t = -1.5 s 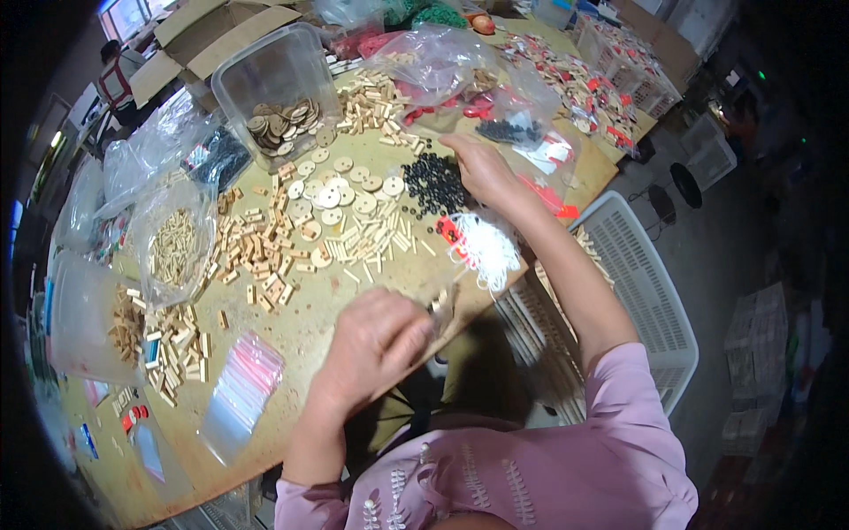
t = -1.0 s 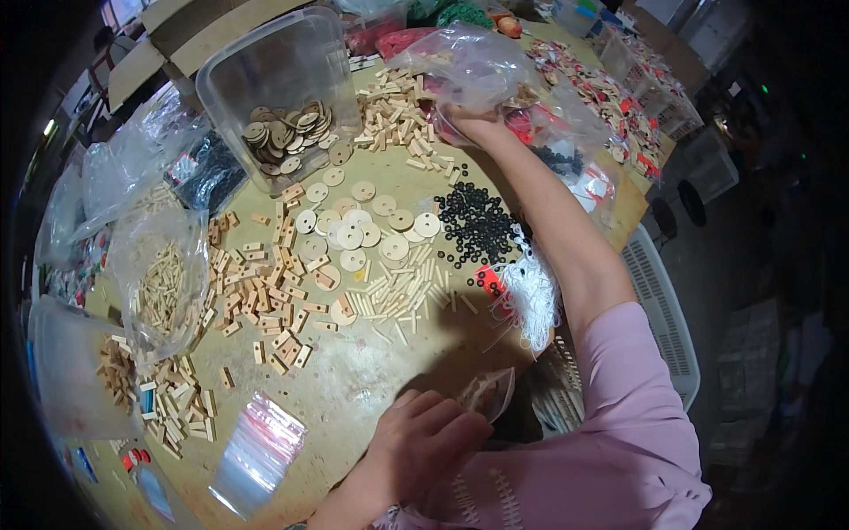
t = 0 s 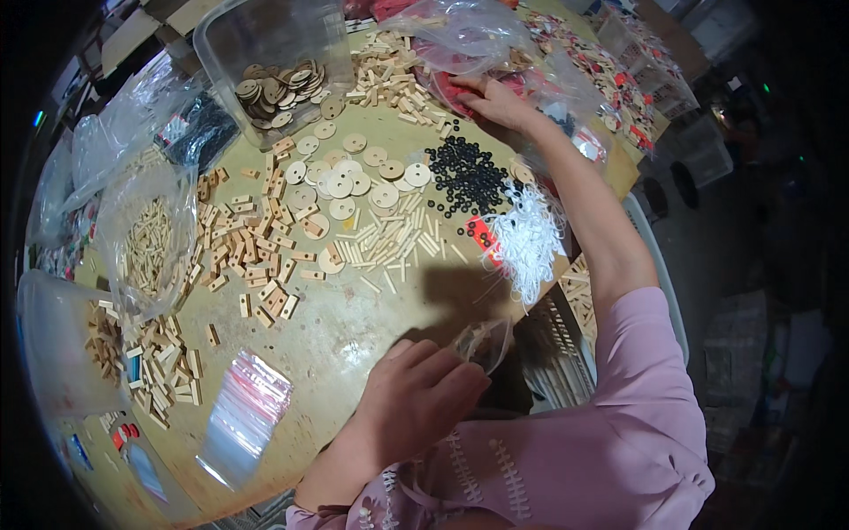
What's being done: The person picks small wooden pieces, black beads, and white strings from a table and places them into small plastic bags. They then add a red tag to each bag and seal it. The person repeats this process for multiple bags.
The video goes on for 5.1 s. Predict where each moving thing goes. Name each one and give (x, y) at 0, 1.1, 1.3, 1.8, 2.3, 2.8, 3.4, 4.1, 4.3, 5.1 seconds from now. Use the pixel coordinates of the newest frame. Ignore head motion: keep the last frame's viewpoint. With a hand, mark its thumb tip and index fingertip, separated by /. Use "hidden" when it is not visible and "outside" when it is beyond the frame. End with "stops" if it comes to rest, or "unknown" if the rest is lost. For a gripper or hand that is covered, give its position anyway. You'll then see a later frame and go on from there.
small clear zip bag of kit parts: (483, 346) (460, 329) (439, 314) (465, 336) (468, 332) (454, 320) (456, 323) (447, 351) stops
bunch of red plastic discs: hidden (493, 104) (486, 160) (461, 303) (455, 337) (446, 321) (448, 323) (454, 344) (453, 342) hidden
red flag tag with yellow stars: hidden hidden hidden hidden hidden hidden hidden (554, 253) (518, 272) (486, 308)
large clear bag of red discs: (464, 46) (472, 84) (472, 84) (472, 84) (472, 84) (472, 84) (472, 84) hidden hidden hidden
left hand: (474, 390)/(475, 381) (451, 361)/(448, 354) (443, 348)/(436, 342) (455, 342)/(448, 333) (450, 350)/(443, 343) (434, 335)/(426, 328) (438, 338)/(427, 334) (441, 340)/(431, 332) (434, 333)/(427, 326) (443, 334)/(433, 326)
right hand: (455, 97)/(453, 78) (500, 97)/(492, 93) (504, 154)/(486, 143) (464, 313)/(462, 298) (520, 312)/(511, 302) (567, 252)/(567, 233) (565, 245)/(566, 238) (606, 240)/(589, 226) (579, 251)/(555, 241) (530, 274)/(507, 270)

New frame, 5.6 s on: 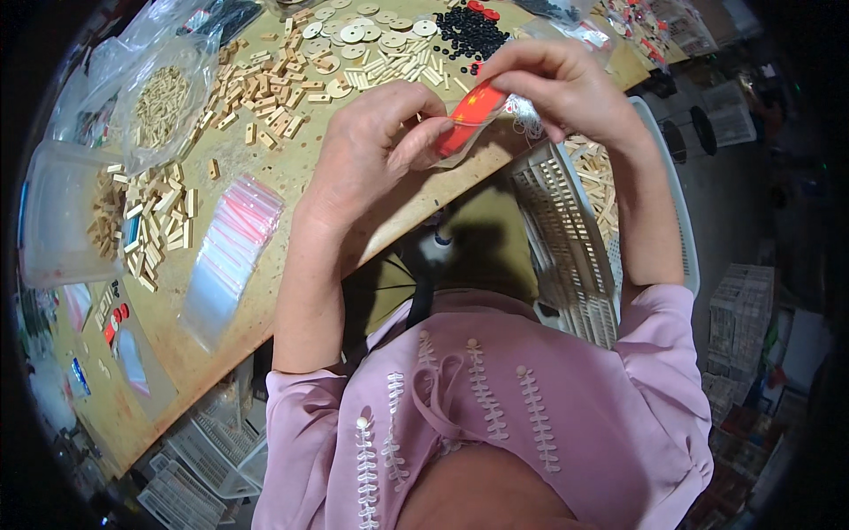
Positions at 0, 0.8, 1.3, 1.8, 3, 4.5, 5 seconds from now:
small clear zip bag of kit parts: (455, 143) (449, 150) (474, 188) (513, 226) (487, 209) (417, 255) (423, 237)
red flag tag with yellow stars: (470, 118) (455, 146) (484, 188) (522, 228) (488, 214) (425, 257) (420, 241)
left hand: (445, 127)/(433, 119) (447, 127)/(436, 116) (472, 167)/(462, 162) (519, 207)/(513, 205) (423, 132)/(427, 118) (415, 225)/(416, 221) (390, 217)/(388, 216)
right hand: (495, 81)/(481, 85) (465, 118)/(459, 125) (499, 178)/(501, 165) (534, 221)/(536, 217) (499, 231)/(498, 218) (437, 234)/(435, 225) (451, 208)/(442, 202)

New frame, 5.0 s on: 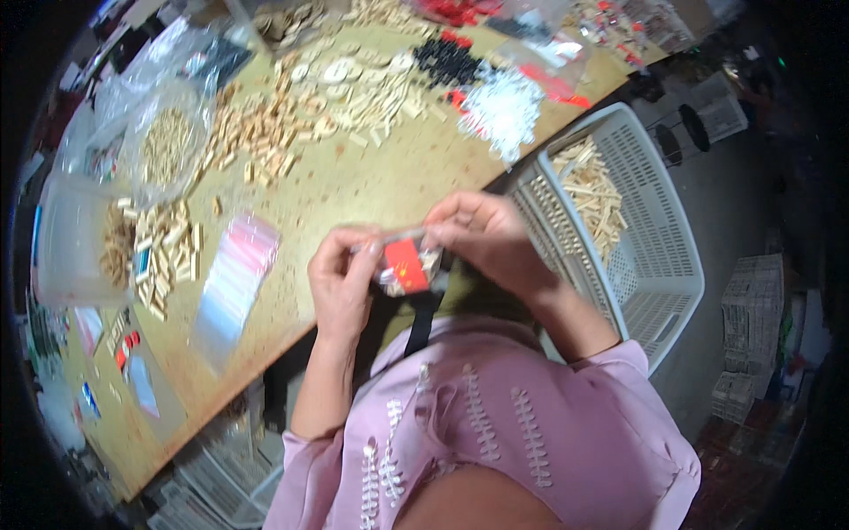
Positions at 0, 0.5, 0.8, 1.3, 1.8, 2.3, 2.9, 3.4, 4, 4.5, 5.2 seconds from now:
small clear zip bag of kit parts: (409, 261) (414, 268) (424, 251) hidden hidden hidden hidden hidden hidden hidden hidden
red flag tag with yellow stars: (406, 265) (413, 272) (427, 256) hidden hidden hidden hidden hidden hidden hidden hidden
small clear zip bag: hidden hidden hidden hidden hidden (299, 287) (369, 235) (382, 232) (354, 304) (361, 284) (339, 277)
left hand: (377, 244)/(375, 243) (387, 267)/(379, 269) (395, 264)/(382, 236) (391, 243)/(388, 226) (232, 303)/(218, 313) (282, 295)/(274, 298) (367, 268)/(356, 268) (389, 281)/(380, 280) (287, 314)/(279, 297) (167, 285)/(156, 288) (326, 306)/(325, 280)
right hand: (432, 231)/(424, 227) (428, 242)/(425, 237) (446, 222)/(437, 218) outside (453, 169)/(439, 165) (346, 273)/(340, 277) (361, 254)/(371, 262) (405, 230)/(415, 256) (392, 291)/(371, 289) (401, 281)/(383, 280) (353, 298)/(340, 292)

